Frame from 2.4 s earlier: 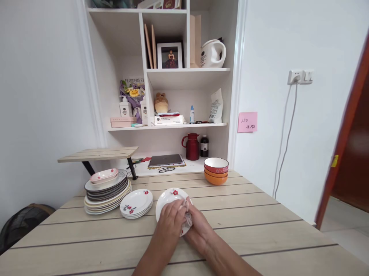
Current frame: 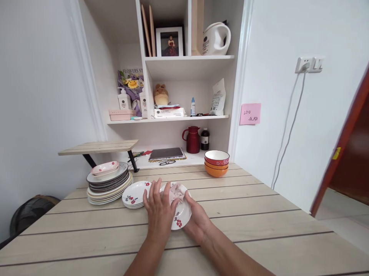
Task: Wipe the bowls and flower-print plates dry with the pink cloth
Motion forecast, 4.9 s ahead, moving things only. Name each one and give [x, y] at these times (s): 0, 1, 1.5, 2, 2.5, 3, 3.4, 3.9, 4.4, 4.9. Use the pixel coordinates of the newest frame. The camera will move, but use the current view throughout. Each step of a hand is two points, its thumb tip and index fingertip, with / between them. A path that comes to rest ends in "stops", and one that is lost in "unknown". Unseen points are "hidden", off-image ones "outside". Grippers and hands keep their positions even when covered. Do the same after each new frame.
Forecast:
white plate with red flower print: [175, 206] [178, 201] [175, 201] [180, 194] [182, 199] [175, 205] [184, 196] [181, 197] [178, 202] [175, 201]
pink cloth: [176, 194] [182, 193] [175, 191] [187, 199] [181, 193] [180, 195] [180, 201] [186, 202] [177, 193] [188, 207]
left hand: [175, 196]/[170, 183] [176, 203]/[184, 192] [174, 199]/[176, 188] [183, 207]/[190, 197] [173, 202]/[176, 192] [177, 200]/[181, 188] [174, 202]/[176, 192] [180, 205]/[187, 195] [174, 199]/[175, 189] [181, 206]/[189, 194]
right hand: [184, 190]/[172, 189] [189, 183]/[177, 186] [188, 184]/[174, 185] [193, 182]/[180, 186] [192, 183]/[178, 184] [184, 187]/[172, 188] [193, 183]/[180, 184] [192, 183]/[179, 186] [187, 185]/[173, 187] [189, 185]/[175, 188]

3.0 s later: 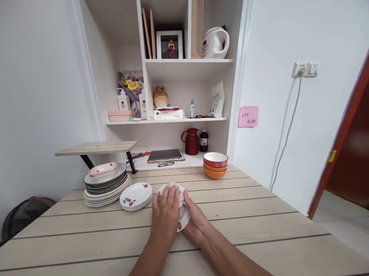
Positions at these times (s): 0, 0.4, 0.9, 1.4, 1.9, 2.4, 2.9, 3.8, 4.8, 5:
white plate with red flower print: [173, 207] [182, 198] [180, 199] [176, 205] [174, 204] [178, 203] [177, 203] [183, 197] [174, 207] [175, 210]
pink cloth: [178, 197] [179, 203] [184, 205] [175, 195] [186, 210] [172, 197] [181, 202] [178, 197] [163, 208] [166, 194]
left hand: [176, 203]/[180, 190] [172, 204]/[174, 194] [178, 208]/[186, 197] [172, 202]/[174, 191] [179, 208]/[187, 196] [170, 200]/[169, 187] [178, 204]/[181, 189] [162, 189]/[173, 187] [167, 198]/[173, 193] [162, 195]/[173, 190]
right hand: [183, 189]/[171, 190] [191, 185]/[179, 186] [190, 185]/[177, 188] [185, 187]/[172, 189] [187, 187]/[174, 190] [188, 186]/[172, 188] [188, 186]/[172, 189] [190, 187]/[182, 187] [170, 212]/[159, 201] [170, 201]/[162, 195]

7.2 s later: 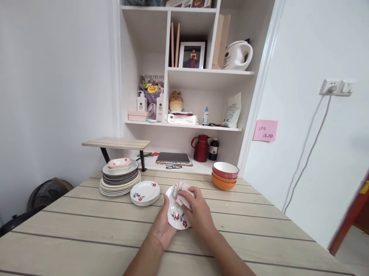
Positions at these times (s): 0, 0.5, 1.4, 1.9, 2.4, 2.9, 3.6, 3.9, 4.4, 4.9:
white plate with red flower print: [179, 208] [167, 199] [180, 208] [173, 202] [177, 205] [181, 206] [175, 204] [182, 213] [176, 205] [175, 204]
pink cloth: [182, 193] [181, 203] [178, 199] [174, 214] [185, 193] [173, 210] [173, 212] [178, 196] [174, 211] [185, 197]
left hand: [169, 195]/[182, 190] [157, 193]/[166, 185] [166, 195]/[182, 193] [163, 193]/[177, 191] [162, 195]/[178, 189] [163, 195]/[181, 194] [160, 194]/[178, 192] [166, 195]/[184, 194] [159, 194]/[178, 191] [158, 194]/[174, 186]
right hand: [189, 208]/[178, 194] [189, 215]/[179, 205] [186, 213]/[174, 200] [182, 223]/[170, 215] [191, 205]/[181, 195] [180, 223]/[167, 210] [182, 224]/[169, 213] [187, 212]/[174, 197] [183, 224]/[170, 214] [189, 209]/[181, 199]

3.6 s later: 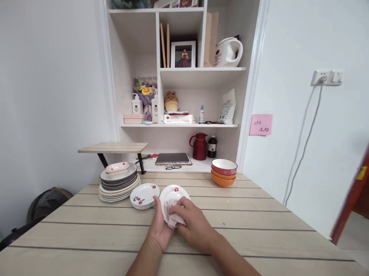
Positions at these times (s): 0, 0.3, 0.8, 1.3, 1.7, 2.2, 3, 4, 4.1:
white plate with red flower print: [175, 205] [182, 214] [176, 206] [175, 205] [170, 201] [179, 208] [182, 214] [179, 211] [178, 210]
pink cloth: [174, 213] [178, 197] [174, 213] [185, 197] [176, 216] [187, 198] [176, 206] [177, 206] [180, 202]
left hand: [160, 196]/[177, 193] [165, 197]/[184, 194] [159, 196]/[178, 192] [157, 196]/[173, 187] [151, 196]/[165, 186] [165, 197]/[180, 191] [166, 197]/[183, 194] [166, 196]/[181, 193] [165, 196]/[181, 193]
right hand: [183, 225]/[169, 215] [187, 213]/[173, 198] [184, 225]/[170, 216] [189, 209]/[181, 200] [184, 225]/[174, 217] [191, 207]/[185, 199] [188, 223]/[171, 213] [187, 216]/[175, 209] [187, 213]/[178, 206]

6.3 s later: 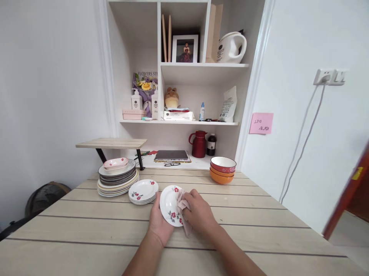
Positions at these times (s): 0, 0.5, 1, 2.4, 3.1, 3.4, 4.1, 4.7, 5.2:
white plate with red flower print: [174, 205] [179, 210] [177, 206] [174, 205] [173, 205] [180, 211] [172, 206] [173, 204] [172, 203]
pink cloth: [183, 207] [180, 202] [172, 221] [173, 219] [175, 223] [178, 206] [199, 197] [206, 206] [178, 196]
left hand: [163, 192]/[177, 188] [169, 192]/[182, 191] [164, 192]/[178, 192] [163, 192]/[176, 190] [164, 191]/[177, 191] [175, 195]/[183, 194] [170, 198]/[172, 195] [168, 194]/[174, 194] unknown
right hand: [187, 210]/[182, 204] [186, 209]/[176, 199] [180, 224]/[168, 215] [181, 221]/[169, 211] [182, 221]/[172, 213] [185, 208]/[176, 196] [209, 182]/[204, 183] [212, 178]/[210, 173] [211, 176]/[204, 170]

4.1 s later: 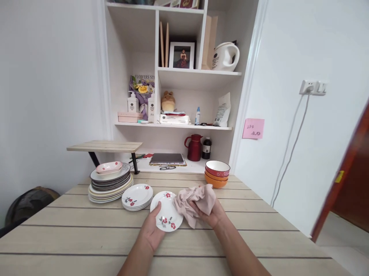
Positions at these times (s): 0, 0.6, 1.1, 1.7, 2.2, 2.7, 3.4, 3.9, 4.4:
pink cloth: [194, 202] [201, 212] [173, 201] [188, 223] [185, 225] [197, 237] [198, 235] [243, 244] [228, 238]
right hand: [204, 186]/[199, 187] [207, 183]/[205, 177] [206, 181]/[199, 175] [225, 233]/[216, 211] [223, 221]/[215, 224] [234, 223]/[225, 220] [220, 209]/[216, 206] [224, 213]/[219, 209] outside/[195, 261]

